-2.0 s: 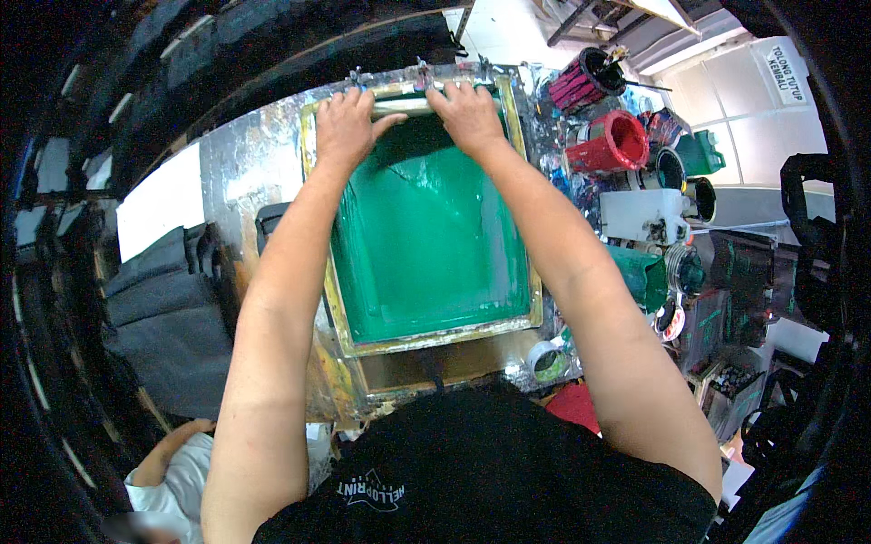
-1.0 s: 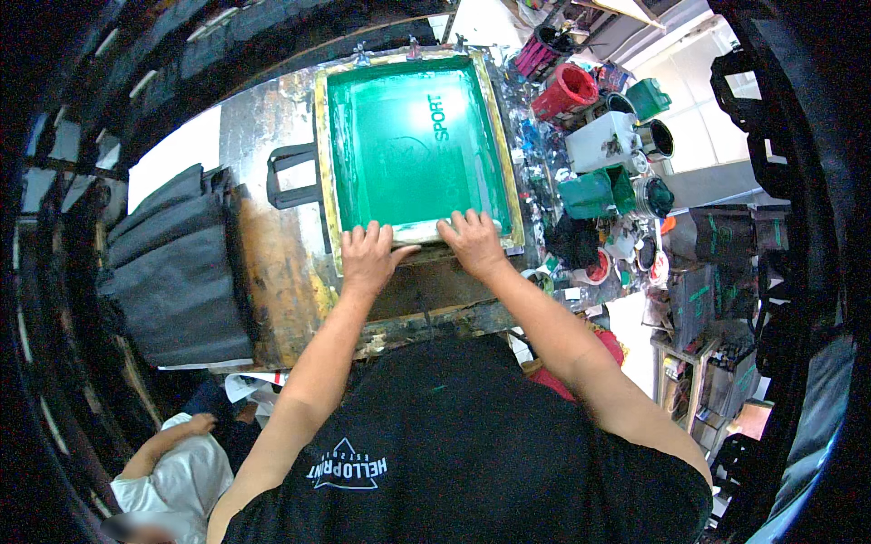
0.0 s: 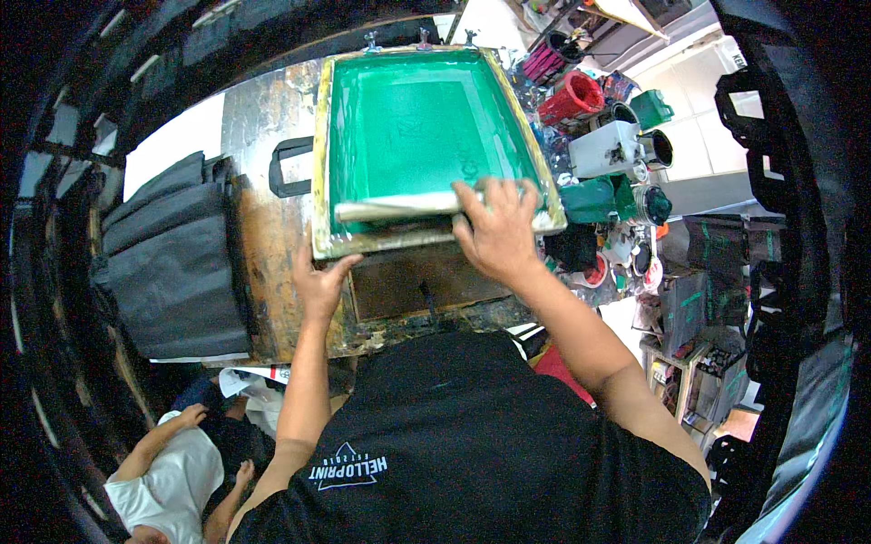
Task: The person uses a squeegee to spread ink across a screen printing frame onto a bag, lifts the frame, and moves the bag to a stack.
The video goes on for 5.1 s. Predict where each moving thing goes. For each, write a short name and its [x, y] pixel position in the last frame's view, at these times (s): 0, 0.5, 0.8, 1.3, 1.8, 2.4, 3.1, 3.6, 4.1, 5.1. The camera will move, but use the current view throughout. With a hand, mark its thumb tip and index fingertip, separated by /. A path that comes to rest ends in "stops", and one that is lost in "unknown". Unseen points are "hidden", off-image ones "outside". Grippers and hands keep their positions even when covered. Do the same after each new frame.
wooden squeegee: [429, 207] [410, 29] outside outside [431, 9] [418, 13] [428, 15] [426, 16] [423, 7] outside
green screen printing frame: [427, 143] [431, 74] [433, 47] [444, 41] [446, 50] [428, 53] [440, 53] [439, 61] [437, 59] [439, 50]
black tote bag: [293, 166] [293, 166] [419, 155] [269, 213] [174, 283] outside outside outside hidden hidden
black tote bag: [174, 264] [174, 264] [174, 264] [174, 264] [174, 264] [174, 264] [165, 269] [329, 199] [386, 201] [421, 161]
left hand: [353, 254]/[315, 224] [348, 213]/[301, 203] [345, 215]/[328, 209] [150, 265]/[156, 262] [138, 332]/[135, 344] [238, 262]/[213, 265] [209, 227]/[209, 233] [432, 166]/[427, 166] [403, 177]/[367, 145] [451, 146]/[412, 101]
right hand: [457, 219]/[459, 183] [444, 27]/[482, 5] outside outside [472, 14]/outside [463, 13]/[498, 2] [457, 18]/[489, 3] [451, 16]/[491, 6] [446, 1]/outside outside

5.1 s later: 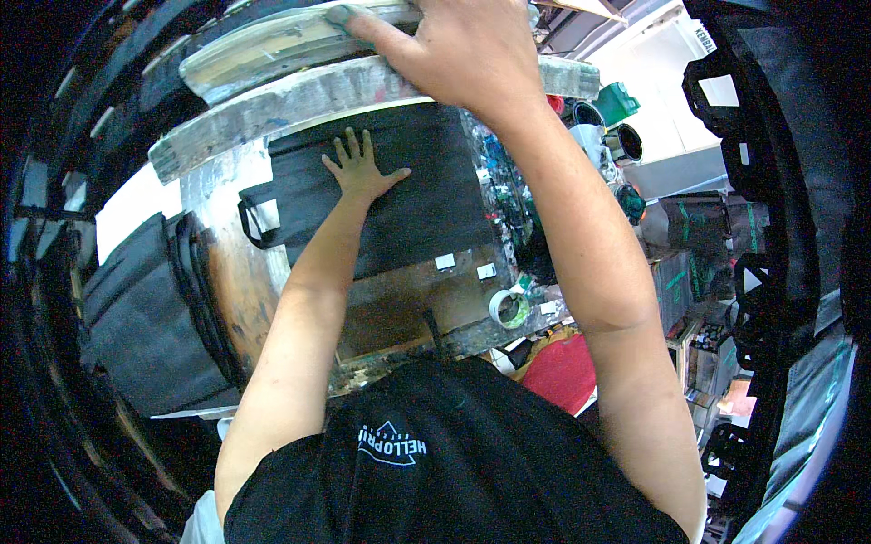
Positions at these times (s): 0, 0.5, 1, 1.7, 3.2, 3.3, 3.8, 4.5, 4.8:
wooden squeegee: [327, 41] [324, 49] [376, 174] [392, 256] [345, 94] [347, 95] [360, 134] [388, 247] [391, 263]
green screen printing frame: [367, 88] [353, 92] [368, 163] [377, 182] stops
black tote bag: [378, 193] [253, 212] stops
left hand: [407, 172]/[361, 130] [439, 298]/[410, 253] [205, 297]/[260, 238] [283, 309]/[310, 292] [342, 100]/[313, 85] [343, 102]/[315, 89] [349, 147]/[321, 140] [376, 263]/[348, 256] [380, 281]/[353, 270]
right hand: [343, 11]/[417, 17] [337, 18]/outside [408, 182]/[420, 139] [427, 257]/[413, 231] [382, 89]/[372, 76] [381, 90]/[371, 79] [392, 126]/[386, 119] [420, 242]/[411, 230] [426, 258]/[420, 248]

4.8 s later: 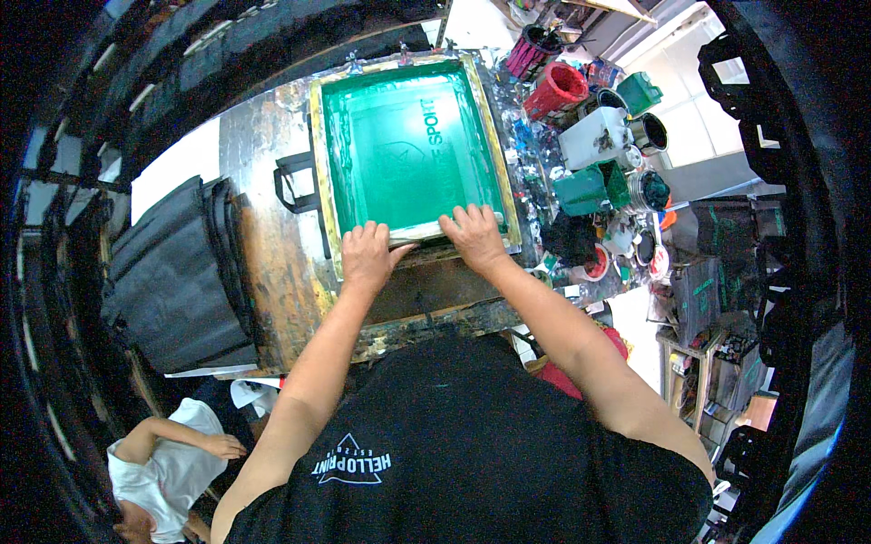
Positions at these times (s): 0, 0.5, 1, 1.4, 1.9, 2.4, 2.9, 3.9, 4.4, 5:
wooden squeegee: [419, 233] [425, 246] [421, 221] [406, 60] [385, 1] [391, 1] [388, 10] [402, 11] stops
green screen printing frame: [412, 158] [412, 158] [411, 151] [423, 100] [408, 50] [414, 46] [409, 50] [423, 51] stops
black tote bag: [295, 182] [295, 182] [295, 182] [295, 182] [412, 167] [361, 185] [200, 289] outside stops
black tote bag: [174, 279] [174, 279] [174, 279] [174, 279] [174, 279] [174, 279] [174, 279] [174, 279] [181, 286] [233, 233]
left hand: [408, 251]/[382, 237] [357, 285]/[333, 261] [349, 269]/[315, 243] [299, 157]/[250, 142] [345, 243]/[315, 234] [278, 194]/[281, 194] [152, 365]/[155, 358] [230, 262]/[218, 267] [221, 262]/[208, 265] [300, 180]/[297, 183]
right hand: [454, 231]/[449, 220] [451, 258]/[445, 237] [458, 229]/[445, 197] [426, 67]/[460, 31] outside outside [421, 9]/outside [442, 14]/outside [448, 12]/outside [434, 17]/outside

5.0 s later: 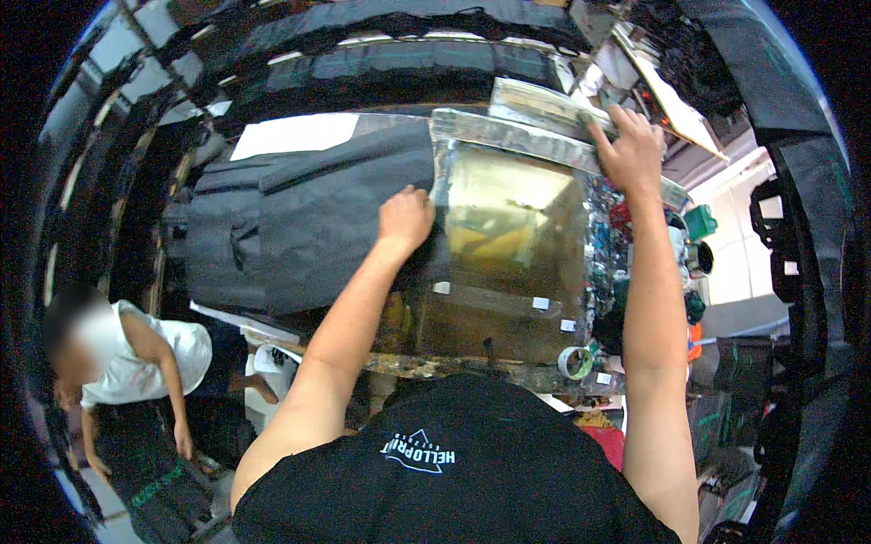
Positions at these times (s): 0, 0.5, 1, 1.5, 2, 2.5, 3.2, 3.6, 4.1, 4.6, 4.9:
wooden squeegee: [569, 114] [565, 113] [569, 103] [564, 97] [552, 102] [548, 184] [506, 277] [513, 208] [507, 150] stops
green screen printing frame: [551, 146] [558, 148] [568, 139] [574, 137] [553, 136] [538, 197] [515, 222] [517, 223] [508, 228] [514, 223] [514, 223]
black tote bag: [340, 218] [475, 252] [482, 242] [489, 239] [495, 237] [408, 203] stops
left hand: [426, 202]/[420, 203] [560, 262]/[548, 248] [507, 227]/[482, 182] unknown
right hand: [588, 124]/[609, 115] [583, 120]/[607, 114] [586, 97]/[614, 114] [586, 92]/[612, 109] [573, 94]/[605, 112] [567, 197]/[592, 174] [533, 292]/[535, 265] [539, 221]/[535, 200] [532, 162]/[529, 138] [538, 154]/[533, 140] [532, 156]/[529, 146]

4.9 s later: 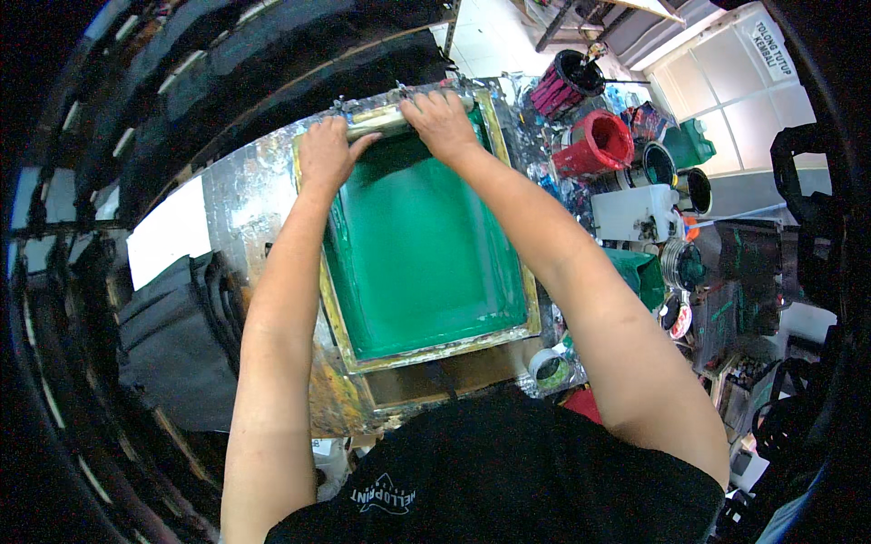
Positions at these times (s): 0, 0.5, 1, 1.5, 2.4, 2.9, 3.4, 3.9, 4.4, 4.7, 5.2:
wooden squeegee: [386, 122] [396, 176] [420, 273] [429, 317] [439, 344] [386, 237] [338, 144] [350, 107] [339, 127] [395, 122] [375, 122]
green screen printing frame: [419, 234] [419, 234] [419, 234] [419, 234] [423, 249] [419, 225] [401, 145] [408, 128] [390, 138] [436, 132] [416, 134]
black tote bag: [289, 263] [289, 263] [289, 263] [289, 263] [289, 263] [289, 263] [421, 238] [360, 348] [195, 403] outside outside
left hand: [377, 136]/[343, 131] [387, 191]/[352, 184] [408, 288]/[376, 280] [423, 333]/[391, 321] [369, 360]/[336, 339] [280, 328]/[215, 299] [353, 314]/[323, 303] [263, 295]/[276, 295] [165, 424]/[165, 415] [190, 440]/[191, 439] [295, 344]/[288, 339]
right hand: [417, 119]/[407, 107] [433, 170]/[421, 158] [456, 268]/[445, 254] [469, 315]/[459, 305] [478, 347]/[460, 332] [416, 243]/[464, 171] [323, 117]/[478, 62] [390, 91]/[456, 15] [396, 128]/[439, 55] [445, 133]/[498, 66] [431, 131]/[482, 70]

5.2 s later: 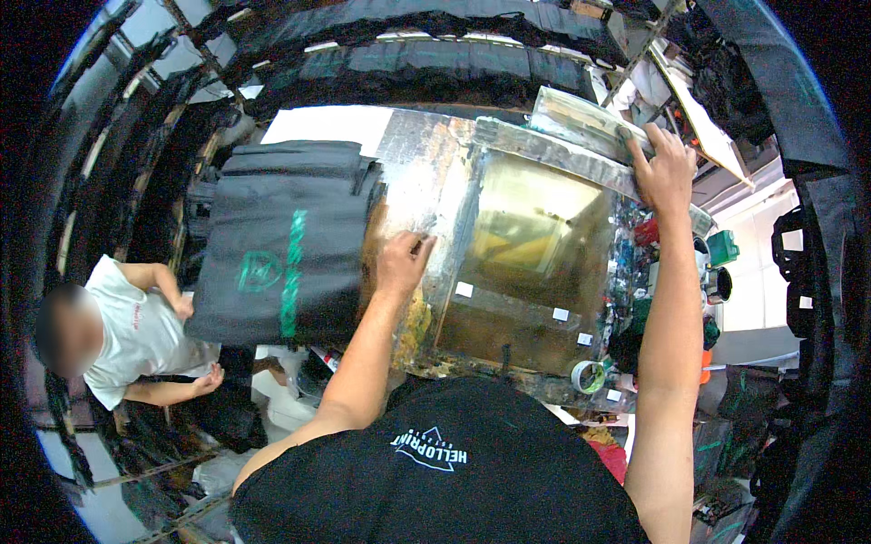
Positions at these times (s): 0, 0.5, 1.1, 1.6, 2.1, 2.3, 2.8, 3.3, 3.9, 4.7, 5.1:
wooden squeegee: [603, 126] [599, 121] [597, 125] [599, 124] [602, 127] [603, 123] [605, 122] [599, 121] [563, 239] [528, 278] [540, 212]
green screen printing frame: [588, 156] [584, 152] [583, 155] [586, 161] [587, 161] [589, 159] [588, 158] [584, 154] [560, 210] [542, 230] [539, 235]
black tote bag: [293, 166] [293, 166] [282, 219] [438, 231] [488, 260] [495, 246] [539, 239] [436, 202] stops
left hand: [433, 241]/[423, 237] [340, 233]/[325, 236] [328, 221]/[322, 226] [523, 223]/[521, 220] [513, 301]/[495, 264] [525, 297]/[509, 252] [554, 294]/[547, 245] [542, 331]/[544, 286] [437, 239]/[471, 237] [433, 278]/[443, 287] [431, 281]/[446, 295]
right hand: [626, 137]/[644, 130] [627, 131]/[645, 125] [626, 134]/[643, 127] [624, 134]/[641, 123] [621, 117]/[645, 133] [623, 115]/[645, 134] [625, 110]/[648, 132] [625, 118]/[648, 133] [588, 262]/[600, 232] [555, 295]/[555, 272] [563, 225]/[562, 205]

